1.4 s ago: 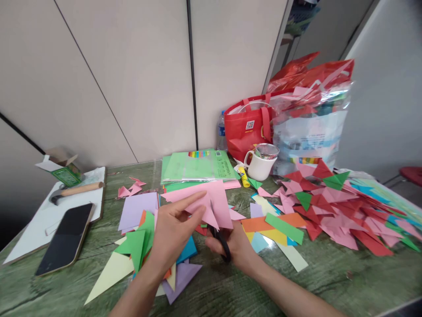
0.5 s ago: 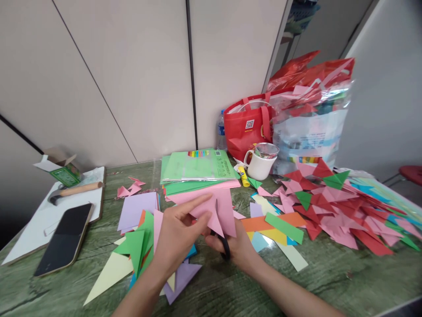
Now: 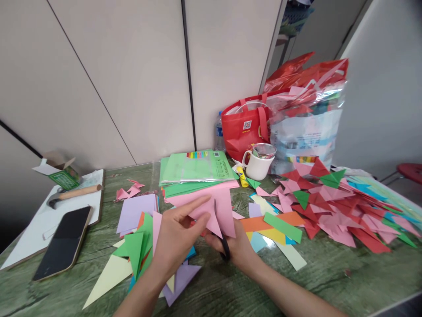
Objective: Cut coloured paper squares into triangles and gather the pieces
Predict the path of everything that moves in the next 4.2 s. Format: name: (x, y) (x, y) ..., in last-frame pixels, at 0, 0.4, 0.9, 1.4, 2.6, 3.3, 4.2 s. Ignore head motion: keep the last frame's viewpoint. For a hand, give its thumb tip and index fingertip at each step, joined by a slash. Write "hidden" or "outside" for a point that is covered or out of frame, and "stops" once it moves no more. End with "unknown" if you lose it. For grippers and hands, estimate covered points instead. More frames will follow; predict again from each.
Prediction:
black-handled scissors: (223, 240) (223, 240) (224, 241) (225, 239) (225, 237) (241, 211) (212, 231)
folded pink paper: (207, 210) (207, 210) (207, 212) (209, 213) (209, 213) (166, 223) (152, 232)
left hand: (209, 215)/(210, 197) (210, 215)/(210, 197) (212, 217)/(211, 195) (214, 220)/(216, 200) (214, 220)/(216, 199) (160, 238)/(159, 245) (179, 216)/(189, 205)
right hand: (203, 235)/(206, 230) (203, 238)/(208, 231) (203, 237)/(213, 241) (203, 232)/(206, 222) (206, 229)/(214, 235) (245, 197)/(233, 194) (208, 234)/(204, 226)

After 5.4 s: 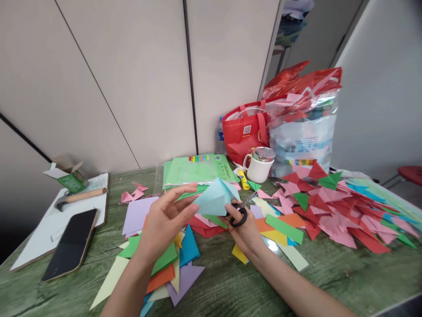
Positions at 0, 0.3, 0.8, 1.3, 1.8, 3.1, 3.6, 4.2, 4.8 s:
black-handled scissors: (237, 212) (239, 212) (227, 230) (214, 240) (216, 239) (217, 237) (216, 236) (218, 236) (218, 234)
folded light blue paper: (214, 198) (224, 189) (201, 189) (195, 187) (197, 192) (198, 191) (199, 192) (202, 195) (204, 195)
left hand: (199, 207)/(201, 192) (222, 227)/(218, 188) (198, 202)/(199, 188) (195, 202)/(191, 186) (200, 204)/(198, 190) (202, 206)/(198, 189) (199, 204)/(200, 191) (205, 206)/(207, 194) (204, 206)/(205, 194)
right hand: (228, 205)/(233, 203) (233, 201)/(238, 203) (210, 233)/(213, 217) (203, 258)/(199, 234) (204, 254)/(199, 232) (202, 243)/(201, 236) (202, 246)/(201, 232) (204, 244)/(206, 234) (205, 241)/(205, 236)

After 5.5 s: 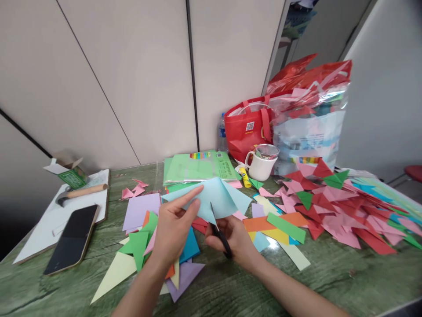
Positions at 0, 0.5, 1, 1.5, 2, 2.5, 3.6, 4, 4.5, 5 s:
folded light blue paper: (206, 198) (208, 199) (208, 199) (207, 199) (207, 197) (206, 197) (200, 199) (205, 203) (209, 206) (212, 207)
left hand: (201, 202)/(200, 188) (205, 203)/(204, 190) (205, 203)/(205, 191) (202, 201)/(202, 188) (202, 200)/(202, 187) (202, 202)/(201, 189) (195, 199)/(195, 187) (203, 204)/(206, 193) (207, 208)/(210, 196) (208, 208)/(211, 198)
right hand: (204, 242)/(211, 229) (205, 238)/(214, 229) (204, 238)/(214, 227) (206, 237)/(214, 224) (211, 241)/(211, 221) (211, 238)/(213, 221) (218, 252)/(200, 215) (215, 245)/(205, 224) (216, 248)/(210, 225) (221, 250)/(212, 226)

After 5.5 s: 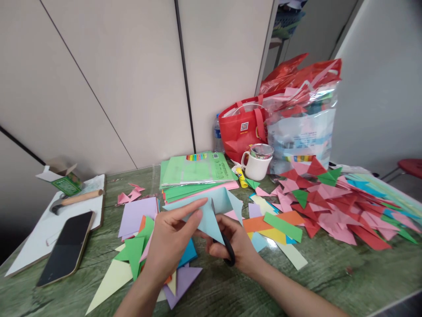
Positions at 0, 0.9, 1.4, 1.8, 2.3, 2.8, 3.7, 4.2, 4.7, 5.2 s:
black-handled scissors: (224, 239) (225, 240) (226, 240) (226, 241) (228, 231) (220, 225) (237, 214) (234, 216) (210, 242) (210, 241)
folded light blue paper: (206, 213) (207, 216) (209, 218) (209, 217) (153, 234) (129, 262) stops
light blue pointed paper piece: hidden hidden hidden hidden (190, 220) (190, 220) (197, 212) (208, 206) (175, 186) (177, 187)
left hand: (204, 214)/(206, 201) (206, 214)/(207, 201) (207, 214)/(209, 203) (207, 215)/(211, 203) (167, 223)/(173, 202) (157, 222)/(156, 224) (191, 212)/(193, 218) (209, 216)/(211, 197) (188, 201)/(177, 183) (190, 204)/(180, 184)
right hand: (209, 257)/(209, 232) (205, 257)/(210, 233) (206, 251)/(211, 231) (206, 248)/(212, 234) (212, 232)/(215, 222) (210, 220)/(214, 207) (226, 206)/(230, 200) (218, 212)/(223, 204) (197, 261)/(195, 235) (198, 261)/(194, 234)

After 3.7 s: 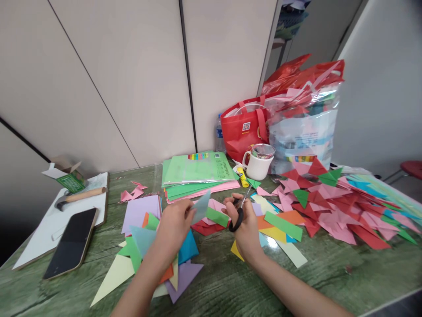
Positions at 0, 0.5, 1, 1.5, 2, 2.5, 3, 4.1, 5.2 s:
black-handled scissors: (238, 211) (235, 213) (212, 238) (212, 237) (213, 239) (213, 240) (213, 239) stops
light blue pointed paper piece: (200, 208) (211, 201) (182, 181) (184, 182) (187, 183) (192, 185) stops
left hand: (193, 210)/(195, 215) (211, 213)/(213, 195) (191, 198)/(180, 181) (193, 200)/(183, 182) (200, 205)/(185, 180) (198, 203)/(189, 185) (200, 204)/(192, 185) (202, 206)/(194, 186) (196, 205)/(190, 188)
right hand: (228, 203)/(231, 198) (220, 210)/(225, 202) (200, 255)/(198, 231) (200, 256)/(197, 231) (203, 260)/(196, 231) (204, 263)/(194, 234) (205, 260)/(195, 229) (199, 258)/(198, 233) (199, 255)/(201, 235)

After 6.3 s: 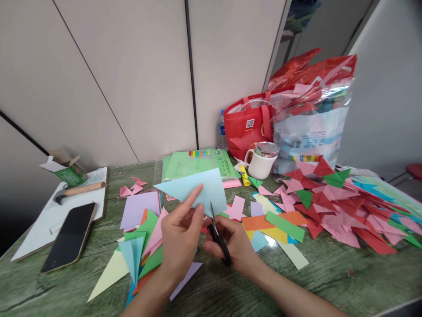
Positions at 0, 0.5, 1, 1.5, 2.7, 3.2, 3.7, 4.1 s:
light blue pointed paper piece: (199, 189) (199, 189) (205, 193) (205, 193) (202, 196) (202, 196) (205, 199) (205, 198)
left hand: (203, 207)/(198, 186) (203, 206)/(198, 186) (211, 210)/(209, 190) (212, 211)/(209, 190) (201, 202)/(197, 188) (203, 204)/(203, 193) (206, 205)/(209, 195) (204, 204)/(203, 192)
right hand: (200, 252)/(205, 235) (200, 249)/(205, 235) (203, 245)/(209, 229) (203, 244)/(213, 233) (201, 243)/(209, 233) (202, 242)/(210, 234) (204, 252)/(209, 233) (205, 247)/(201, 229)

